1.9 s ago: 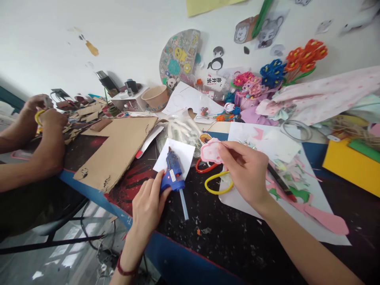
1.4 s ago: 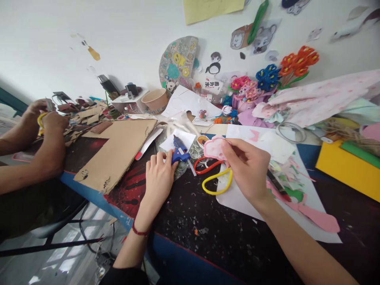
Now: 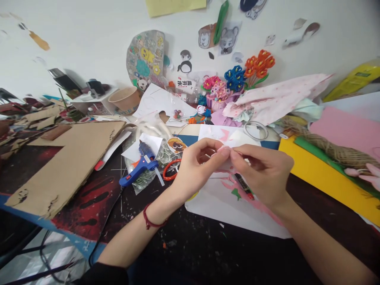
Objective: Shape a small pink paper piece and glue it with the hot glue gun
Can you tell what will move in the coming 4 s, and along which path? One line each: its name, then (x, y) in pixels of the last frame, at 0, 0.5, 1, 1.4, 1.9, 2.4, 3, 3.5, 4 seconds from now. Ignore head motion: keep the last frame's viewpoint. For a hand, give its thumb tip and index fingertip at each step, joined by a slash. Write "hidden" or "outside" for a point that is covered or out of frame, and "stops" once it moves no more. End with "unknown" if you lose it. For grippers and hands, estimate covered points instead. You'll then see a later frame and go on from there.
small pink paper piece: (226, 159) (226, 161) (225, 161) (224, 161) (225, 160) (224, 162) (221, 166) stops
left hand: (233, 149)/(227, 152) (234, 151)/(228, 153) (230, 150)/(227, 154) (226, 149)/(224, 152) (224, 146)/(221, 150) (223, 150)/(219, 155) (226, 154)/(222, 154) (223, 155)/(220, 157) (224, 155)/(218, 157)
right hand: (232, 154)/(230, 162) (233, 155)/(231, 165) (233, 155)/(231, 164) (233, 156)/(232, 165) (233, 154)/(233, 164) (231, 156)/(231, 168) (228, 160)/(228, 172) (224, 159)/(221, 168) (221, 162)/(221, 169)

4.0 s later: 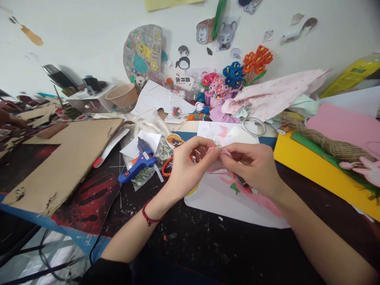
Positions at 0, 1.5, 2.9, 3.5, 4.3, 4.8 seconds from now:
small pink paper piece: (217, 160) (218, 157) (221, 160) (225, 153) (225, 151) (220, 155)
right hand: (220, 156)/(219, 163) (223, 154)/(222, 162) (222, 156)/(221, 159) (218, 160)/(225, 165) (231, 142)/(229, 155) (222, 153)/(224, 160)

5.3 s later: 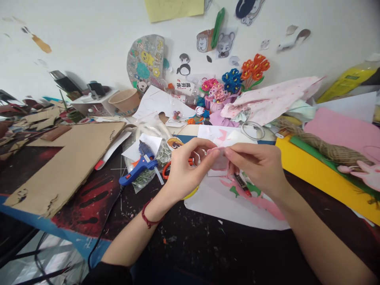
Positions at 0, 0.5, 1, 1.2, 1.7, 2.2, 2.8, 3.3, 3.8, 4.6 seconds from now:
small pink paper piece: (220, 160) (219, 165) (216, 167) (217, 165) (217, 164) (215, 164) (221, 155) (224, 153) (225, 149) (232, 148)
left hand: (220, 153)/(217, 151) (223, 155)/(218, 158) (219, 155)/(217, 159) (218, 152)/(217, 156) (218, 152)/(215, 156) (216, 152)/(213, 156) (212, 151)/(216, 144) (211, 153)/(218, 147) (218, 157)/(232, 151) (211, 153)/(231, 147)
right hand: (226, 152)/(225, 165) (223, 156)/(229, 173) (220, 158)/(222, 171) (222, 158)/(229, 175) (222, 158)/(231, 176) (220, 159)/(228, 176) (231, 152)/(234, 168) (233, 152)/(233, 165) (233, 152)/(232, 166) (239, 149)/(239, 167)

